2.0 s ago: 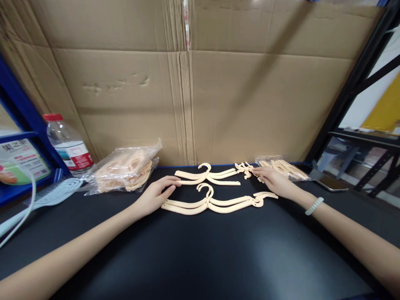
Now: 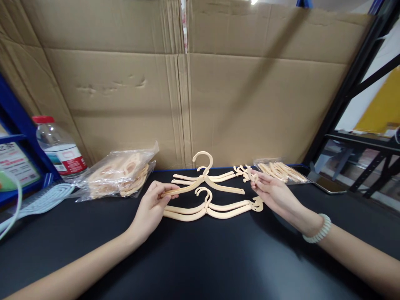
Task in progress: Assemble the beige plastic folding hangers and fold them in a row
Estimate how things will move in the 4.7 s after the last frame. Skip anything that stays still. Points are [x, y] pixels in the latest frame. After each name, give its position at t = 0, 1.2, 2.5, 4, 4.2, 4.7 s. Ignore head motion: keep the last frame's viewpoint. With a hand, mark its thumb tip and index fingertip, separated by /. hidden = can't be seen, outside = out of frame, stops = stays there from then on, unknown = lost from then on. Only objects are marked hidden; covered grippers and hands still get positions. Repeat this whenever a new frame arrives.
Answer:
beige plastic hanger body: [204, 178] [204, 179] [208, 179] [205, 213] [206, 214] [207, 209]
beige hanger end piece: [254, 178] [258, 177] [259, 177] [264, 201] [265, 209] [260, 202]
left hand: [172, 195]/[179, 189] [171, 194]/[177, 190] [173, 194]/[181, 191] [171, 221]/[170, 234] [170, 221]/[170, 232] [178, 218]/[185, 223]
right hand: [254, 181]/[251, 171] [250, 182]/[250, 184] [249, 186]/[256, 189] [261, 205]/[259, 205] [262, 212]/[261, 210] [255, 202]/[251, 198]

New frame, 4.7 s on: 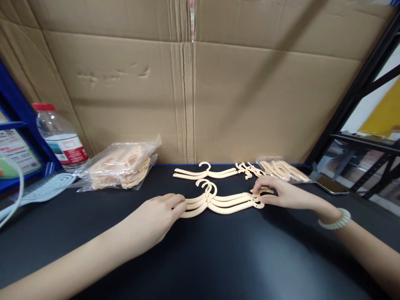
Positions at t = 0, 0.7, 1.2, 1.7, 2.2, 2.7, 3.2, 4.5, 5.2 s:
beige plastic hanger body: [208, 174] [208, 174] [208, 174] [208, 174] [208, 174] [208, 174] [208, 174] [209, 175] [205, 158]
beige hanger end piece: [262, 199] [273, 197] stops
beige hanger end piece: hidden hidden hidden hidden hidden hidden [258, 172] [246, 168] [253, 148]
left hand: [180, 212]/[186, 217] [182, 204]/[191, 205] [180, 204]/[185, 206] [178, 205]/[184, 205] [178, 208]/[184, 206] [177, 208]/[183, 208] [177, 207]/[183, 205] [184, 180]/[189, 180] [187, 169]/[186, 169]
right hand: [257, 199]/[253, 195] [241, 206]/[231, 189] [239, 206]/[231, 188] [239, 206]/[230, 189] [238, 206]/[230, 190] [238, 206]/[229, 193] [238, 205]/[230, 193] [242, 170]/[237, 168] [253, 148]/[249, 148]

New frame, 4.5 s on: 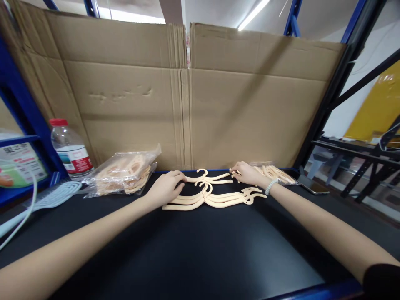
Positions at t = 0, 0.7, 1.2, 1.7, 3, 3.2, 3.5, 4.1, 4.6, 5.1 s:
beige plastic hanger body: [204, 178] [200, 164] [196, 181] [196, 182] [200, 189] [199, 188] [198, 188] [197, 185] [194, 179] [197, 181]
beige hanger end piece: [238, 172] [241, 155] [239, 180] [241, 174] [239, 180] [240, 179] [241, 179] [242, 180] [243, 174] [246, 184]
left hand: [182, 184]/[186, 184] [185, 174]/[184, 174] [181, 195]/[184, 193] [182, 195]/[185, 191] [181, 197]/[186, 195] [180, 196]/[185, 195] [180, 196]/[185, 195] [181, 196]/[187, 195] [181, 195]/[185, 190] [180, 198]/[184, 195]
right hand: [235, 174]/[230, 173] [242, 154]/[239, 154] [239, 177]/[234, 177] [235, 184]/[237, 181] [232, 190]/[236, 192] [232, 190]/[237, 192] [233, 189]/[237, 191] [232, 190]/[237, 192] [236, 183]/[237, 181] [247, 184]/[244, 183]

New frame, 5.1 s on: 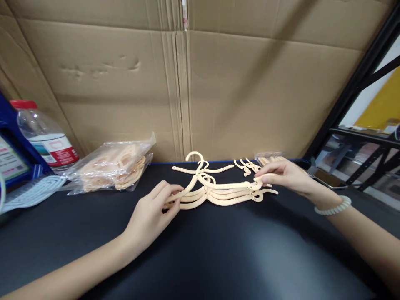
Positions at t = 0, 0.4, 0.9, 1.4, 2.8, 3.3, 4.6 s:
beige plastic hanger body: [198, 177] [207, 202] stops
beige hanger end piece: [260, 181] [263, 199] [260, 202] [272, 195] [270, 195] [270, 196] [266, 198]
left hand: [178, 198]/[183, 193] [182, 212]/[188, 214] [181, 211]/[191, 205] [182, 206]/[191, 191] [183, 209]/[190, 196] [180, 209]/[181, 211] [174, 190]/[179, 185]
right hand: [259, 180]/[255, 179] [259, 199]/[262, 198] [244, 195]/[235, 184] [236, 205]/[227, 186] [234, 208]/[223, 190] [234, 207]/[224, 199] [248, 173]/[244, 178]

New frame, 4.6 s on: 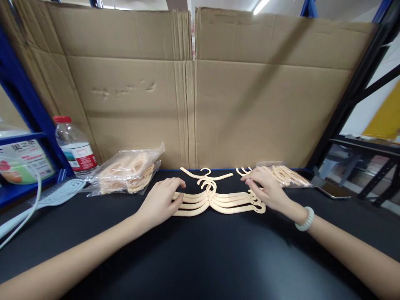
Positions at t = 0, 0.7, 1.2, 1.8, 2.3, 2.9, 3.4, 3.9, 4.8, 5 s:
beige plastic hanger body: [207, 177] [206, 177] [207, 174] [213, 186] [211, 198] [210, 191] [206, 189] [206, 191] stops
beige hanger end piece: [241, 173] [241, 173] [248, 176] [248, 176] [247, 175] [255, 169] [248, 166] [256, 180] [252, 185] [252, 185]
left hand: [181, 193]/[185, 189] [195, 181]/[197, 175] [197, 176]/[196, 171] [195, 195]/[192, 195] [194, 211]/[189, 213] [191, 208]/[187, 208] [190, 207]/[191, 202] stops
right hand: [248, 180]/[244, 185] [251, 182]/[243, 180] [248, 180]/[246, 183] [250, 180]/[243, 181] [251, 180]/[245, 181] [258, 164]/[252, 164] [255, 168]/[253, 166] [249, 189]/[249, 183] [247, 193]/[250, 199] [248, 194]/[252, 199]

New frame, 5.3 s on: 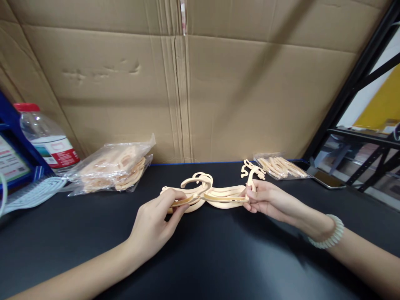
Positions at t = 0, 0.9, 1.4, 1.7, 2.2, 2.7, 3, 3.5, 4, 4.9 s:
beige plastic hanger body: [202, 194] [196, 184] [202, 192] [207, 207] [206, 205] [206, 206] [206, 203] [207, 195] stops
beige hanger end piece: [251, 182] [253, 179] [268, 178] [266, 199] [264, 200] [282, 204] [277, 203] [268, 195] stops
bunch of beige hanger end pieces: [253, 168] [253, 168] [253, 168] [253, 168] [253, 168] [253, 168] [253, 168] [253, 168] [252, 166] [234, 165]
left hand: [184, 204]/[185, 200] [183, 202]/[185, 196] [179, 206]/[186, 202] [183, 217]/[190, 220] [183, 214]/[187, 217] [189, 226]/[193, 213] [191, 231]/[194, 199] [189, 211]/[193, 188] stops
right hand: [245, 193]/[253, 196] [242, 188]/[246, 190] [264, 179]/[259, 177] [264, 200]/[264, 199] [263, 202]/[266, 203] [236, 216]/[228, 188] [233, 211]/[225, 188] [235, 188]/[229, 173] [242, 164]/[248, 164] [233, 168]/[233, 164]

